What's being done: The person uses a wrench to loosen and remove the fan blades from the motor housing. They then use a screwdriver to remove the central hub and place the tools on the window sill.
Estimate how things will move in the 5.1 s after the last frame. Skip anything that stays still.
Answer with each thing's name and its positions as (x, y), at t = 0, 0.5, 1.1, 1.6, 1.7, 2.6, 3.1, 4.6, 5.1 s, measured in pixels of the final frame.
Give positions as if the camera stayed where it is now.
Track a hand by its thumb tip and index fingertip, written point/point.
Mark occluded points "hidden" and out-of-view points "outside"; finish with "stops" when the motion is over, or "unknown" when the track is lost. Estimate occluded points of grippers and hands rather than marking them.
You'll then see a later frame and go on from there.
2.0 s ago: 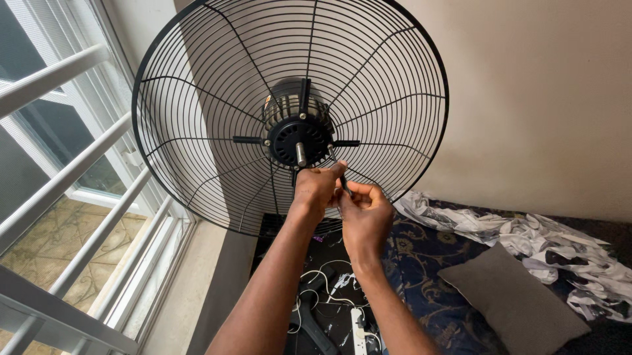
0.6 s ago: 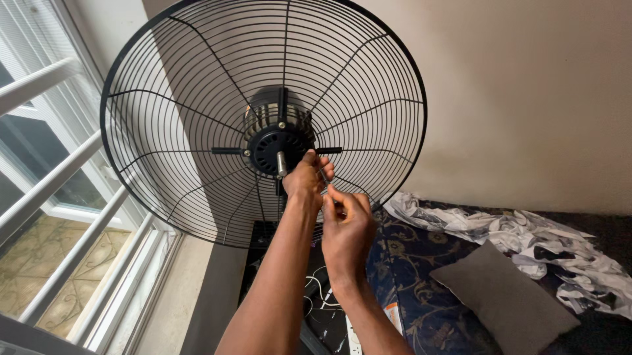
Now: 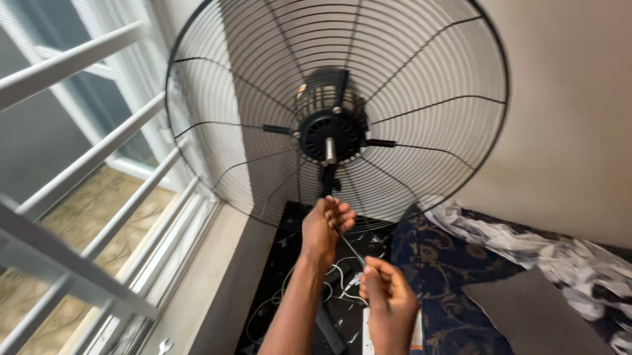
black-handled screwdriver: (359, 258) (285, 334) (233, 282) (213, 285) (211, 289) (212, 281) (260, 259) (320, 135) (323, 141)
left hand: (328, 199)/(339, 202) (237, 332)/(244, 332) (192, 319)/(188, 318) (189, 311)/(188, 310) (186, 310)/(184, 309) (188, 308)/(177, 305) (235, 267)/(236, 266) (313, 141)/(307, 155) (319, 145)/(307, 156)
right hand: (367, 271)/(367, 262) (302, 335)/(293, 334) (227, 296)/(226, 301) (209, 293)/(207, 297) (206, 295)/(205, 299) (208, 286)/(204, 289) (256, 263)/(250, 264) (323, 144)/(324, 129) (322, 152)/(326, 131)

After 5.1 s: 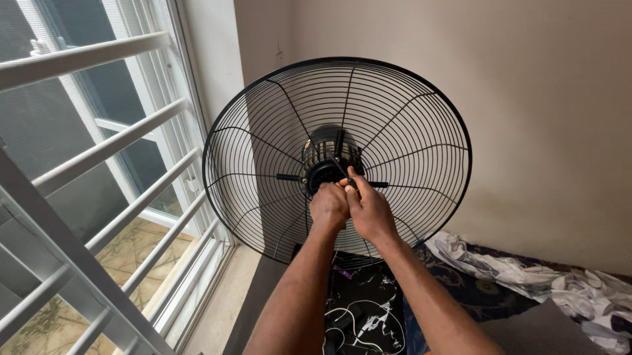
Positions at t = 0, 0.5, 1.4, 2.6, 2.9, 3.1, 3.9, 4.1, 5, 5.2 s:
black-handled screwdriver: (349, 178) (354, 186) (346, 190) (342, 177) (340, 175) (338, 177) (360, 194) (367, 200) (378, 235) (384, 229)
left hand: (343, 184)/(332, 196) (339, 185)/(329, 197) (338, 189)/(330, 200) (348, 198)/(332, 198) (349, 197)/(337, 196) (349, 195)/(336, 199) (347, 192)/(338, 204) (342, 193)/(345, 221) (355, 230)/(360, 239) (361, 222)/(365, 227)
right hand: (349, 188)/(350, 170) (356, 196)/(357, 198) (352, 188)/(341, 203) (342, 180)/(333, 193) (338, 181)/(343, 201) (335, 181)/(341, 199) (353, 200)/(350, 213) (366, 211)/(354, 216) (379, 239)/(366, 243) (386, 232)/(371, 235)

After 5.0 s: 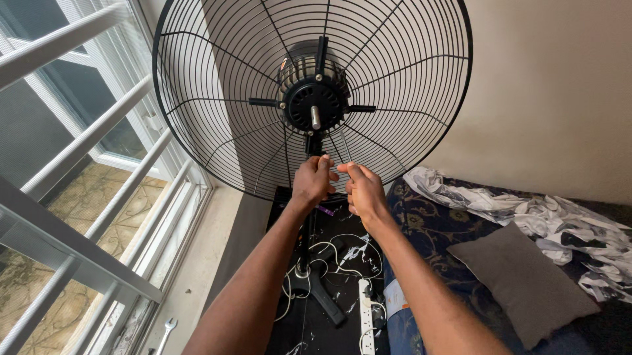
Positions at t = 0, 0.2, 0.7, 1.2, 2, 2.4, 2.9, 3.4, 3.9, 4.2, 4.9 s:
black-handled screwdriver: (350, 160) (356, 153) (341, 163) (324, 165) (324, 172) (326, 171) (326, 170) (323, 171) (323, 169) (323, 169) (321, 175)
left hand: (327, 155)/(331, 165) (333, 147)/(336, 153) (327, 147)/(331, 149) (313, 146)/(324, 150) (319, 150)/(324, 155) stops
right hand: (351, 163)/(338, 169) (358, 156)/(343, 160) (343, 163)/(340, 169) (329, 164)/(315, 179) (325, 165)/(324, 178) (326, 167)/(322, 179) (329, 162)/(324, 173) (324, 165)/(319, 177) (321, 161)/(308, 177) (315, 169)/(313, 183) (319, 170)/(308, 187)

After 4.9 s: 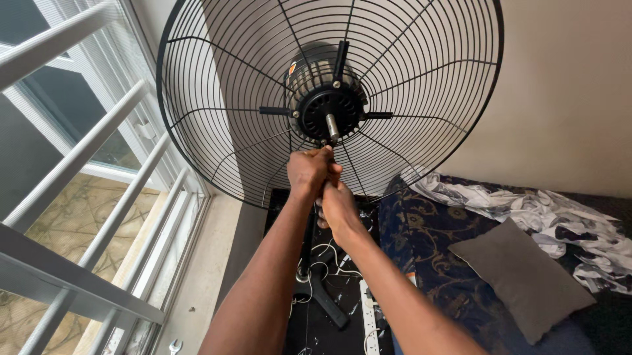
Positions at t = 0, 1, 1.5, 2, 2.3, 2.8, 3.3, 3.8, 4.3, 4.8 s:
black-handled screwdriver: (330, 177) (329, 174) (327, 172) (328, 172) (328, 166) (325, 167) (326, 166) (301, 131) (290, 133) (293, 133)
left hand: (328, 147)/(329, 157) (325, 150)/(336, 148) (323, 150)/(336, 149) (324, 145)/(337, 148) (325, 140)/(338, 142) (325, 142)/(336, 143) (325, 145)/(337, 147) (291, 112)/(304, 115) (282, 118)/(294, 117) (285, 121)/(296, 119)
right hand: (328, 173)/(316, 191) (333, 176)/(324, 188) (330, 179)/(319, 186) (332, 172)/(330, 184) (334, 165)/(325, 185) (328, 170)/(319, 177) (329, 169)/(318, 183) (307, 135)/(295, 149) (292, 135)/(278, 147) (294, 136)/(278, 150)

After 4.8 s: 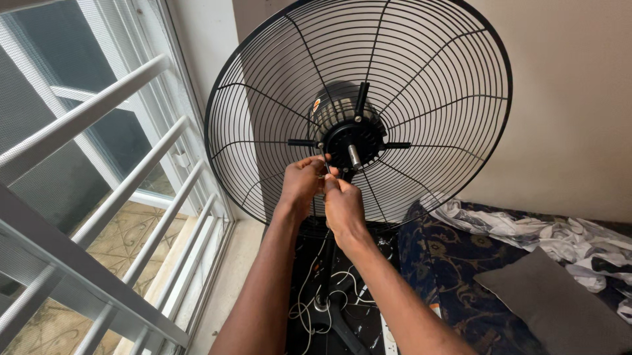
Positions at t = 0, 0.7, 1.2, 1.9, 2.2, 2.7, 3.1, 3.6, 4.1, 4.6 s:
black-handled screwdriver: (329, 172) (331, 174) (323, 167) (323, 165) (322, 164) (322, 163) (317, 159) (313, 159) (317, 163) (325, 174)
left hand: (319, 160)/(329, 158) (322, 160)/(333, 160) (326, 146)/(323, 158) (322, 146)/(317, 160) (322, 147)/(324, 161) (312, 144)/(328, 148) (307, 144)/(323, 147) (307, 146)/(324, 147) (313, 148)/(324, 145) (313, 157)/(325, 156)
right hand: (330, 175)/(314, 188) (333, 180)/(316, 192) (319, 165)/(308, 183) (326, 178)/(324, 186) (322, 185)/(323, 191) (326, 170)/(313, 183) (321, 163)/(306, 177) (314, 162)/(306, 177) (320, 163)/(307, 172) (328, 176)/(324, 190)

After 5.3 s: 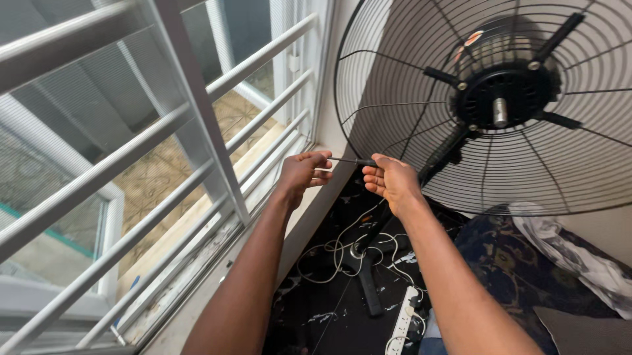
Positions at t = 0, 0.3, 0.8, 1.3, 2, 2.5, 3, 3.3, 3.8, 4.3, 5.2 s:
black-handled screwdriver: (359, 162) (303, 190) (264, 222) (256, 217) (244, 213) stops
left hand: (322, 160)/(328, 156) (271, 200)/(274, 197) (235, 241)/(238, 237) (230, 232)/(234, 230) (225, 233)/(224, 231) (220, 237)/(224, 232) (196, 261)/(199, 254) (201, 267)/(201, 253) (210, 260)/(203, 249) (237, 250)/(237, 239) (227, 223)/(234, 228)
right hand: (378, 160)/(373, 158) (320, 181)/(317, 181) (278, 206)/(277, 208) (269, 208)/(268, 204) (268, 231)/(252, 213) (264, 232)/(257, 209) (262, 247)/(261, 208) (264, 247)/(262, 207) (264, 245)/(261, 211) (254, 248)/(247, 231) (236, 223)/(243, 223)

